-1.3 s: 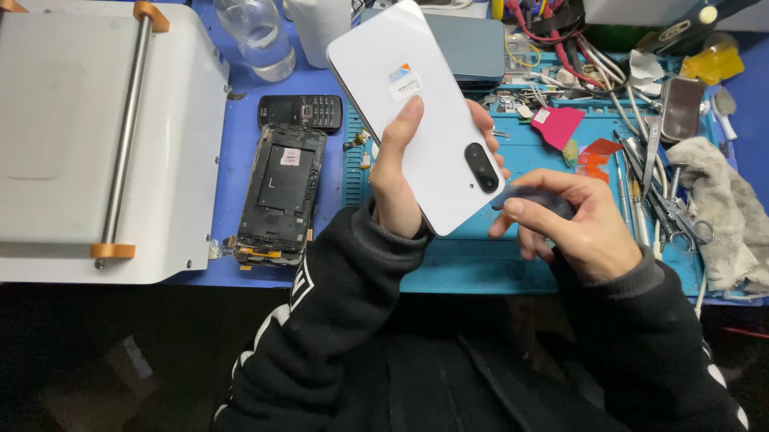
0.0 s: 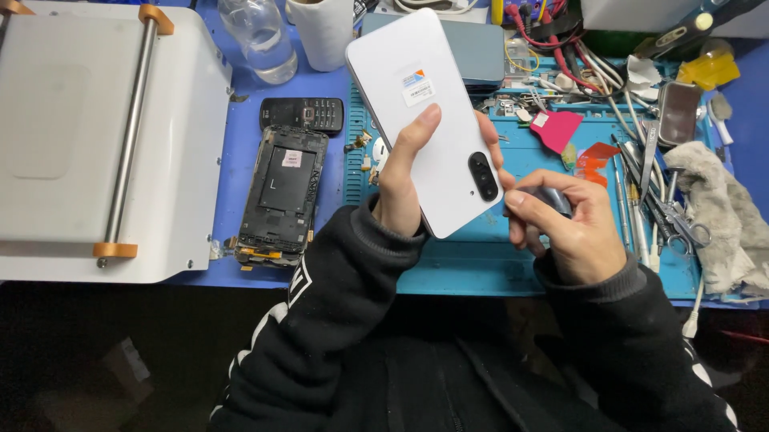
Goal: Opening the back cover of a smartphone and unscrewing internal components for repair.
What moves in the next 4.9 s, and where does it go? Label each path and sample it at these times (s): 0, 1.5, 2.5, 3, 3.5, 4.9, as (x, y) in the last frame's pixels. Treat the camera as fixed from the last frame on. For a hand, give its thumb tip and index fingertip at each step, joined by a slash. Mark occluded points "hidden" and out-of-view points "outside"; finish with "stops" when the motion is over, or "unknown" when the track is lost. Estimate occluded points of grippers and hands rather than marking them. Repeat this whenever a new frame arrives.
white smartphone: (424, 122) (426, 127) (432, 128) (426, 130) (429, 129) (442, 126)
translucent blue plastic pry strip: (543, 199) (532, 155) (522, 151) (524, 146) (522, 144) (513, 147)
left hand: (424, 107)/(489, 133) (424, 110)/(487, 132) (430, 100)/(490, 138) (418, 109)/(481, 130) (428, 111)/(486, 134) (445, 101)/(493, 134)

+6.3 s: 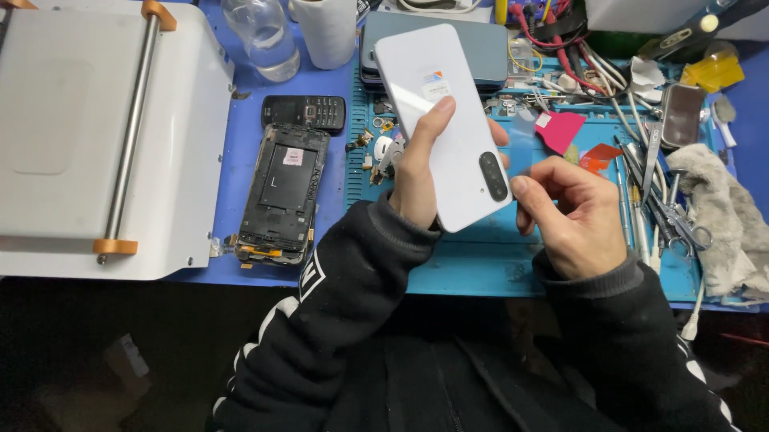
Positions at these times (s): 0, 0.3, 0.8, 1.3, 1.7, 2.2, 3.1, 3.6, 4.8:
white smartphone: (443, 127) (441, 128) (439, 129) (440, 131) (438, 135) (440, 133) (447, 141) (456, 145) (458, 150)
translucent blue plastic pry strip: (521, 144) (513, 142) (518, 136) (532, 128) (534, 144) (534, 149) (533, 157) (539, 151) (550, 125)
left hand: (439, 101)/(496, 129) (439, 102)/(493, 129) (434, 109)/(494, 135) (437, 111)/(500, 137) (435, 124)/(503, 133) (390, 107)/(497, 113) (384, 105)/(490, 124) (390, 106)/(493, 124) (389, 120)/(505, 143)
right hand: (517, 185)/(517, 195) (512, 187)/(512, 197) (515, 182)/(516, 190) (525, 177)/(524, 182) (527, 190)/(520, 195) (525, 196)/(522, 197) (510, 204)/(517, 216) (515, 192)/(522, 206) (522, 171)/(525, 176)

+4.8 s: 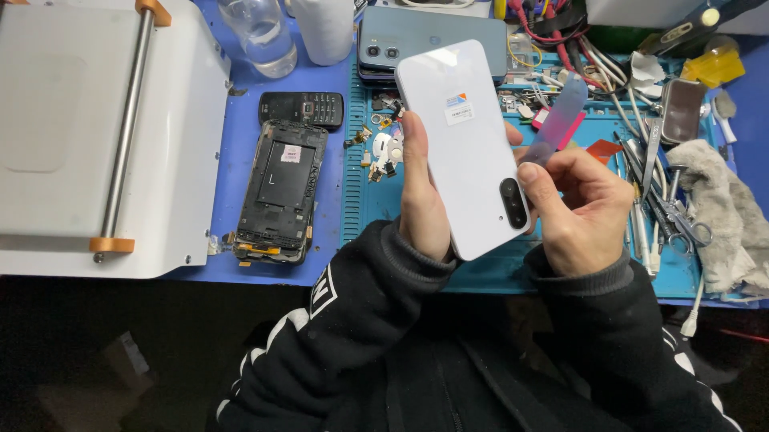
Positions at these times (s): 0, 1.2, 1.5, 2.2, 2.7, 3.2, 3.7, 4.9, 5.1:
white smartphone: (463, 149) (470, 172) (471, 176) (473, 184) (481, 194) (486, 201) (494, 215) (481, 256) (477, 263)
translucent blue plastic pry strip: (556, 122) (549, 115) (545, 114) (542, 106) (545, 95) (546, 92) (571, 88) (589, 214) hidden
left hand: (392, 118)/(510, 142) (410, 146)/(502, 137) (414, 153)/(499, 147) (422, 162)/(492, 147) (431, 170)/(500, 156) (436, 176)/(512, 166) (442, 185)/(527, 194) (442, 165)/(525, 260) (440, 155)/(516, 267)
right hand: (527, 169)/(530, 174) (521, 162)/(527, 170) (520, 159)/(526, 168) (521, 151)/(526, 160) (523, 141)/(528, 153) (524, 137)/(527, 148) (541, 133)/(542, 147) (548, 266)/(555, 129) (541, 287)/(506, 189)

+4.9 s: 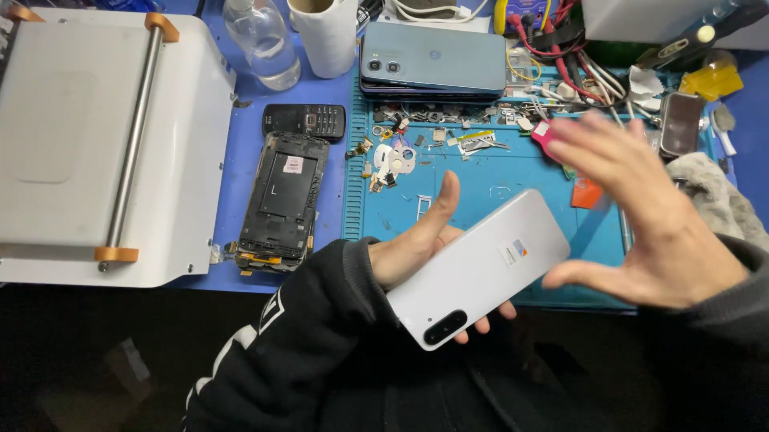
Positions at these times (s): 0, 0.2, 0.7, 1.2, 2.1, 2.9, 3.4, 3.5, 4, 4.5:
white smartphone: (479, 269) (475, 276) (489, 265) (500, 262) (516, 250) (531, 242) stops
translucent blue plastic pry strip: (589, 228) hidden hidden hidden (597, 275) (614, 277) (615, 276) (615, 276) (622, 278) (627, 283)
left hand: (443, 178)/(523, 273) (441, 167)/(514, 279) (436, 230)/(440, 217) (401, 256)/(401, 208) (532, 295)/(522, 205) (572, 288)/(584, 210) (569, 286)/(584, 210) (570, 287)/(584, 210) (569, 286)/(584, 211) (569, 290)/(593, 195)
right hand: (546, 280)/(555, 146) (539, 299)/(506, 203) (536, 305)/(529, 222) (552, 305)/(541, 222) (645, 305)/(641, 248) (613, 294)/(608, 265) (604, 292)/(606, 266) (603, 293)/(606, 266) (607, 293)/(601, 271) (610, 293)/(606, 277)

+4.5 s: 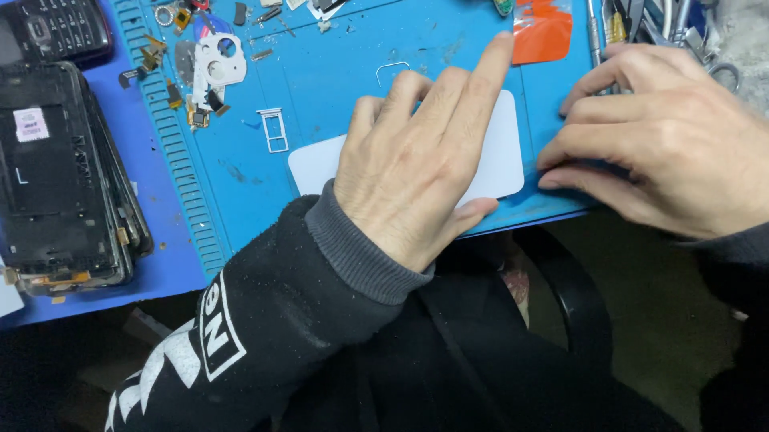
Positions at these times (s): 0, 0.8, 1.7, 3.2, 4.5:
white smartphone: (408, 160) (413, 171) (411, 180) (407, 189) (337, 197)
translucent blue plastic pry strip: (583, 167) hidden hidden hidden (502, 105)
left hand: (488, 206)/(500, 39) (490, 198)/(516, 52) (332, 262)/(256, 155) (331, 266)/(274, 173) (345, 310)/(263, 212)
right hand: (557, 186)/(552, 163) (525, 156)/(540, 31) (523, 175)/(524, 102) (512, 215)/(492, 116) (456, 239)/(487, 123)

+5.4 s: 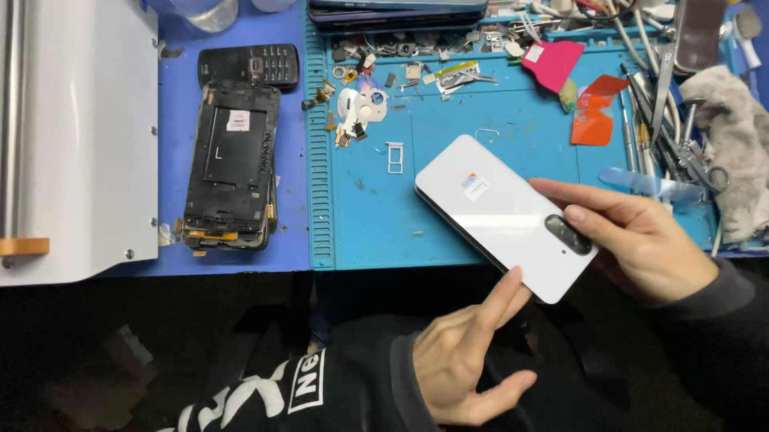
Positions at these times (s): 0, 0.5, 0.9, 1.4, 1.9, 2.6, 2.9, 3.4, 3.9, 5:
white smartphone: (506, 218) (494, 230) (487, 229) (497, 234) (500, 235) (514, 204) (508, 201) (513, 194) (507, 202) (523, 203)
left hand: (522, 378)/(505, 275) (484, 292)/(534, 276) (481, 286)/(522, 273) (464, 271)/(504, 268) (477, 267)/(505, 260) (492, 219)/(492, 195) (498, 206)/(483, 177) (494, 210)/(467, 166) (472, 204)/(466, 177) (486, 205)/(485, 191)
right hand: (570, 213)/(536, 189) (521, 210)/(504, 190) (566, 291)/(557, 189) (558, 282)/(561, 201) (561, 277)/(599, 180) (583, 258)/(618, 179) (581, 219)/(586, 202) (585, 202)/(586, 188) (596, 226)/(587, 198) (592, 221)/(591, 202)

